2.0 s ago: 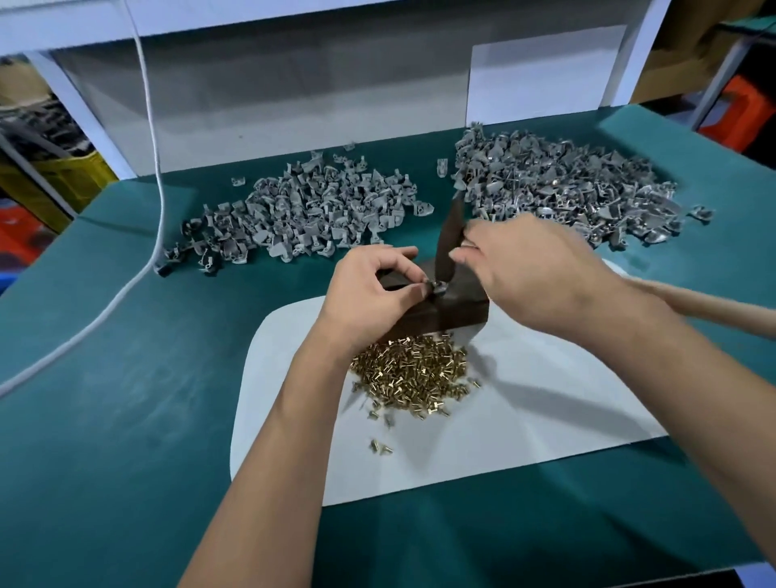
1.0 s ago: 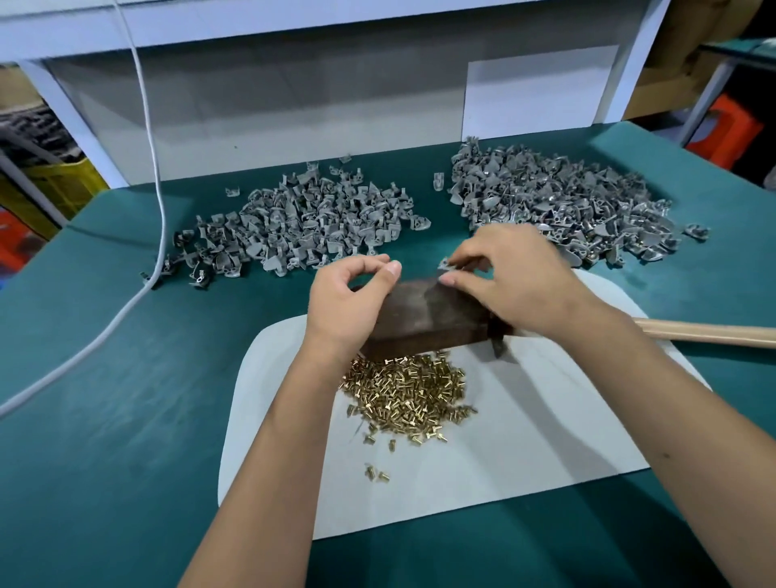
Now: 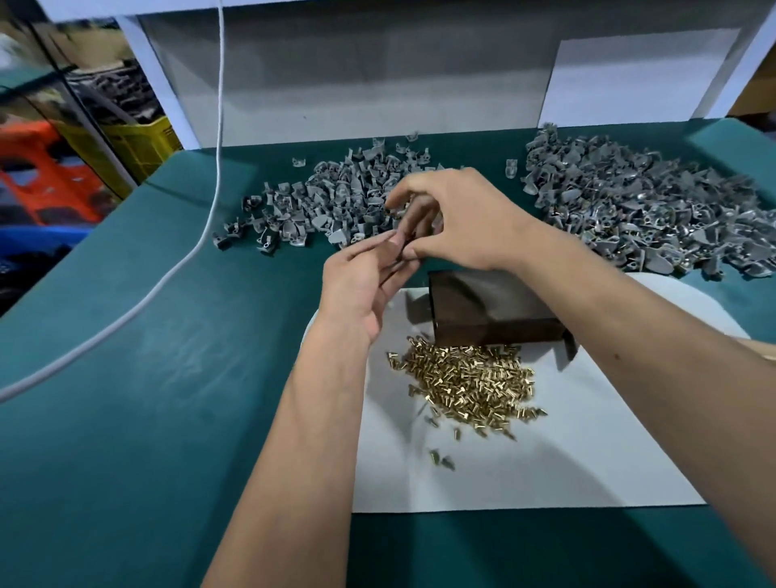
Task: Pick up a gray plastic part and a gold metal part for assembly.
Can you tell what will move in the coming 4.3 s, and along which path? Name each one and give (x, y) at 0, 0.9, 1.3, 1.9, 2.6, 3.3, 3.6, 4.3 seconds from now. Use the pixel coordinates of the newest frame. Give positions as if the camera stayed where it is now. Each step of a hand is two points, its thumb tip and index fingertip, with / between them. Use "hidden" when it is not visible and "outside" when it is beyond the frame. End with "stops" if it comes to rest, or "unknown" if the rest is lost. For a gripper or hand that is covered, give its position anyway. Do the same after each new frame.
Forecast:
small gray plastic part: (404, 246) (353, 244) (434, 227) (498, 251) stops
left hand: (401, 247)/(404, 240) (357, 254)/(353, 241) (429, 242)/(430, 220) (487, 262)/(490, 237) (503, 268)/(503, 242) (495, 272)/(495, 248) (498, 274)/(498, 252) (488, 256)/(496, 248)
right hand: (408, 256)/(391, 211) (395, 342)/(392, 353) (475, 272)/(460, 259) (512, 254)/(514, 235) (518, 249)/(514, 240) (520, 256)/(515, 257) (523, 260)/(517, 264) (525, 257)/(521, 253)

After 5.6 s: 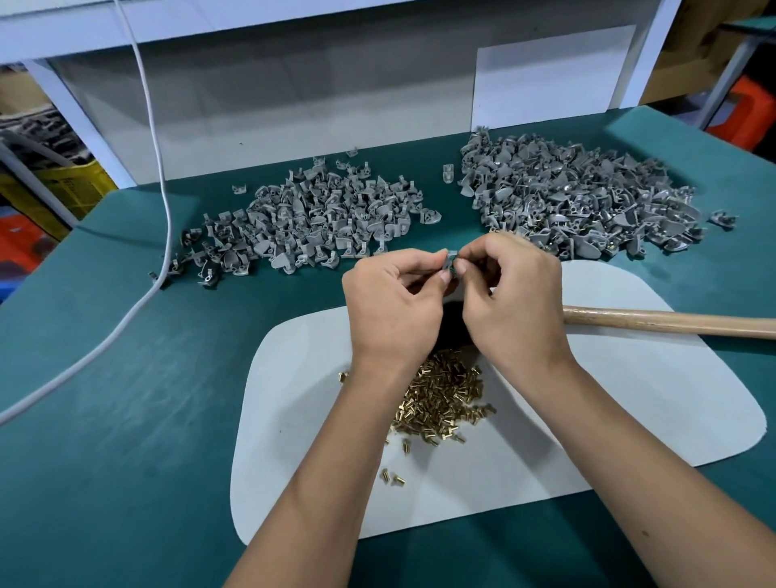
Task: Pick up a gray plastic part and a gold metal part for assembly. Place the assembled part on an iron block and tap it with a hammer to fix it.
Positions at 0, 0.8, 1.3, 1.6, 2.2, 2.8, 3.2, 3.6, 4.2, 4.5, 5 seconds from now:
hammer with wooden handle: (618, 319) (639, 318) (635, 288) (614, 266) (623, 278) (635, 287) (656, 334) (672, 317) (572, 323) stops
small gray plastic part: (450, 262) (446, 295) (443, 293) (445, 293) (445, 293) (443, 293) (443, 297) (448, 296) (449, 292) (477, 255) (445, 260)
small gold rivet: hidden (445, 293) (442, 289) (442, 290) (442, 290) (440, 291) (444, 292) (448, 293) (450, 289) (443, 284) (431, 276)
left hand: (443, 279)/(446, 261) (436, 286)/(442, 284) (432, 299)/(431, 295) (429, 296)/(432, 295) (429, 297)/(431, 295) (431, 297)/(433, 294) (431, 298)/(434, 295) (434, 298)/(440, 297) (434, 293)/(438, 293) (378, 245)/(386, 260) (335, 242)/(344, 269)
right hand: (465, 264)/(463, 268) (530, 328)/(542, 314) (499, 247)/(513, 271) (477, 220)/(477, 233) (472, 223)/(482, 233) (480, 214)/(489, 226) (455, 255)/(474, 264) (529, 280)/(545, 282) (438, 300)/(436, 285) (459, 261)/(490, 263) (479, 243)/(522, 244)

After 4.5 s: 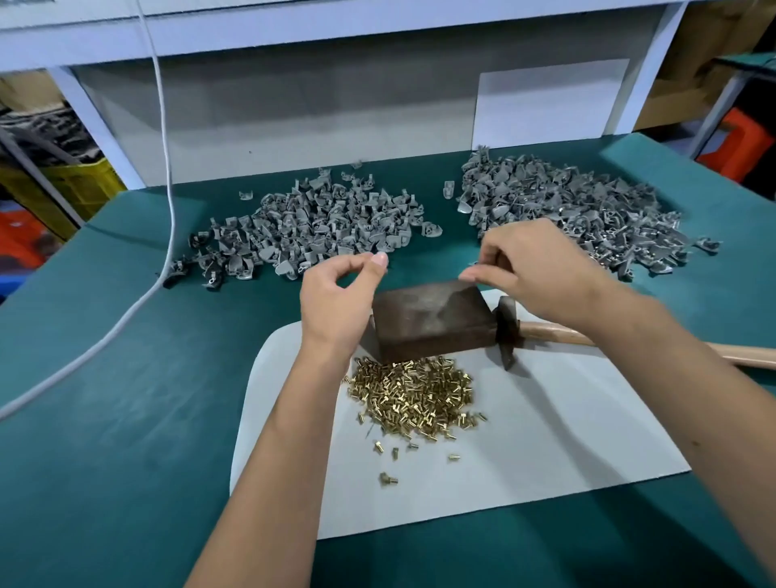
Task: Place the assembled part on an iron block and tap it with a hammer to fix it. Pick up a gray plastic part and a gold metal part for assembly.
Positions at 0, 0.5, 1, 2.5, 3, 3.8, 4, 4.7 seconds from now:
hammer with wooden handle: (582, 336) (582, 336) (582, 336) (622, 310) (612, 304) (620, 329) (596, 316) (630, 315)
small gray plastic part: (474, 268) (444, 272) (414, 276) (423, 297) (420, 297) (424, 302) stops
small gold rivet: (441, 294) (430, 286) (419, 278) hidden hidden (421, 301) stops
left hand: (380, 255)/(388, 270) (339, 251)/(347, 276) (407, 285)/(406, 275) (413, 298)/(417, 293) (411, 298)/(414, 294) (418, 310)/(415, 304) (416, 311)/(413, 305) (415, 304)/(419, 297)
right hand: (457, 273)/(486, 276) (476, 257)/(517, 260) (410, 297)/(423, 278) (450, 269)/(461, 277) (440, 269)/(459, 277) (459, 262)/(472, 274) (452, 247)/(460, 251) (502, 264)/(508, 279)

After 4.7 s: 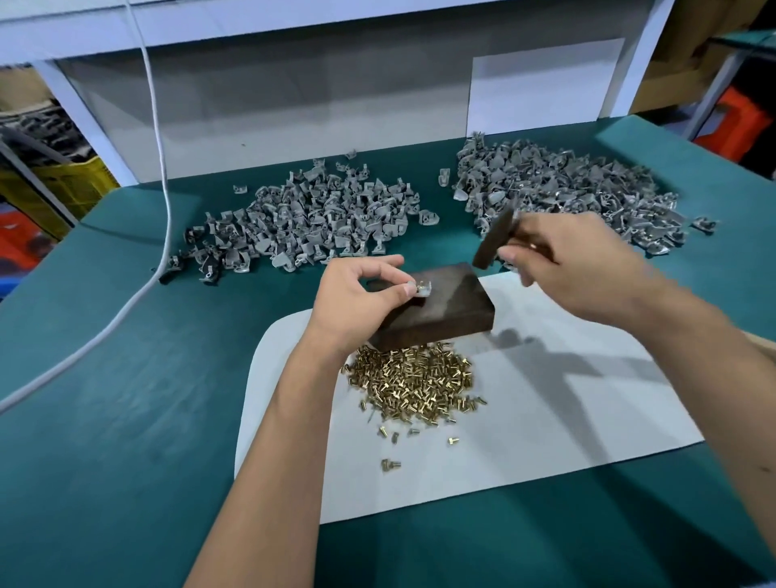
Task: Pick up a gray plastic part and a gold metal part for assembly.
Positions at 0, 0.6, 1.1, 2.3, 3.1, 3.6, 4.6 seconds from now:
hammer with wooden handle: (624, 291) (607, 313) stops
small gray plastic part: hidden hidden hidden (312, 272) (302, 249) (356, 237) (433, 269)
left hand: (413, 292)/(416, 284) (419, 287)/(423, 286) (320, 250)/(331, 256) (310, 266)/(313, 257) (305, 257)/(299, 243) (365, 251)/(357, 230) (437, 291)/(429, 256)
right hand: (498, 249)/(504, 263) (423, 296)/(420, 277) (497, 251)/(505, 235) (325, 291)/(314, 276) (358, 358)/(355, 370) (394, 295)/(387, 321) (448, 273)/(448, 250)

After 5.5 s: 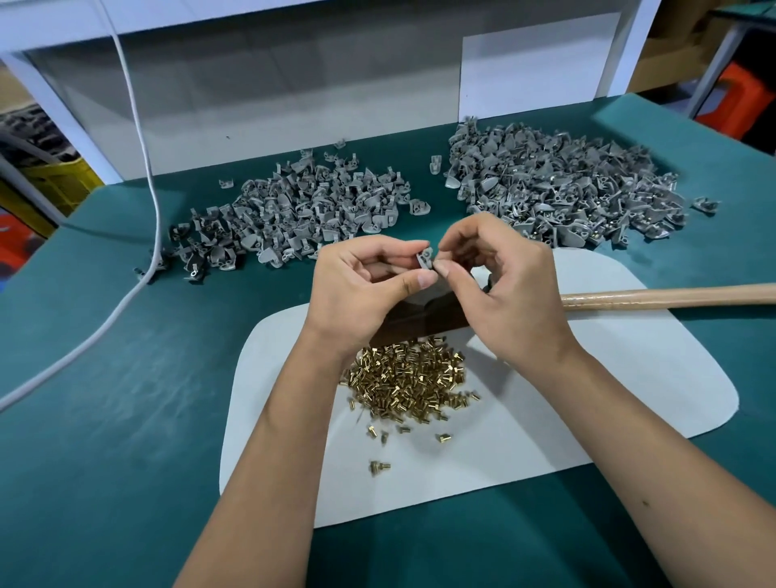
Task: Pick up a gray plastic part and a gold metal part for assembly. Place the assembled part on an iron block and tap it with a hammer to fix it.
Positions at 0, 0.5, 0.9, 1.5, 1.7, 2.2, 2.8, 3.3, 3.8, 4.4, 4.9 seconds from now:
hammer with wooden handle: (612, 299) (612, 299) (612, 299) (612, 299) (612, 299) (612, 299) (619, 298) (616, 262) (589, 301) (600, 302) (611, 270)
small gray plastic part: (426, 258) (436, 247) (435, 255) (437, 263) (437, 261) (439, 265) (434, 279) (428, 283) stops
small gold rivet: (433, 262) (437, 261) (440, 260) (443, 269) (443, 266) (445, 268) (435, 275) (427, 280) stops
left hand: (435, 283)/(424, 250) (432, 269)/(423, 238) (437, 281)/(427, 251) (444, 287)/(433, 261) (445, 285)/(433, 263) (441, 284)/(429, 262) (429, 272)/(427, 267) (417, 291)/(414, 281) stops
right hand: (442, 260)/(447, 250) (450, 246)/(448, 248) (451, 250)/(446, 251) (453, 257)/(450, 261) (452, 259)/(448, 260) (455, 260)/(449, 260) (518, 297)/(509, 290) (508, 224)/(513, 246) (454, 247)/(471, 264) (446, 237)/(456, 253) (457, 207)/(470, 225)

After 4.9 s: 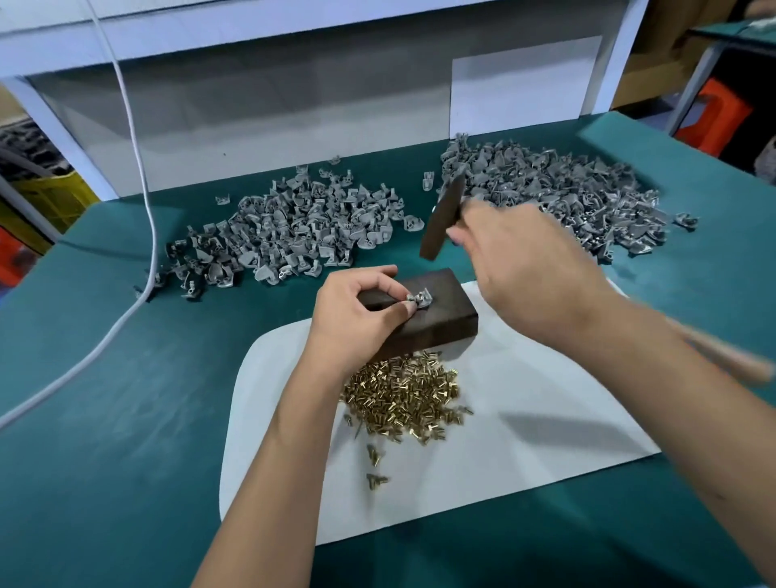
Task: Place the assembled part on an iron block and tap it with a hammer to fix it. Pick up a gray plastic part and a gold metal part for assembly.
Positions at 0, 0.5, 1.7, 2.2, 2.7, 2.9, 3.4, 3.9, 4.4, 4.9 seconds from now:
hammer with wooden handle: (594, 291) (609, 302) (547, 326) stops
small gray plastic part: hidden hidden hidden hidden hidden hidden (377, 248) (301, 275) (277, 264) (381, 248)
left hand: (412, 308)/(411, 302) (411, 308)/(409, 299) (405, 294)/(408, 294) (387, 265)/(396, 270) (372, 252)/(383, 266) (342, 250)/(359, 270) (314, 252)/(333, 270) (294, 271)/(292, 261) (284, 271)/(277, 261) (383, 263)/(375, 233)
right hand: (450, 229)/(462, 246) (435, 254)/(456, 267) (411, 304)/(407, 289) (457, 238)/(501, 254) (429, 239)/(430, 243) (407, 243)/(404, 241) (379, 247)/(372, 243) (328, 312)/(314, 302) (324, 365)/(329, 365) (418, 262)/(416, 258)

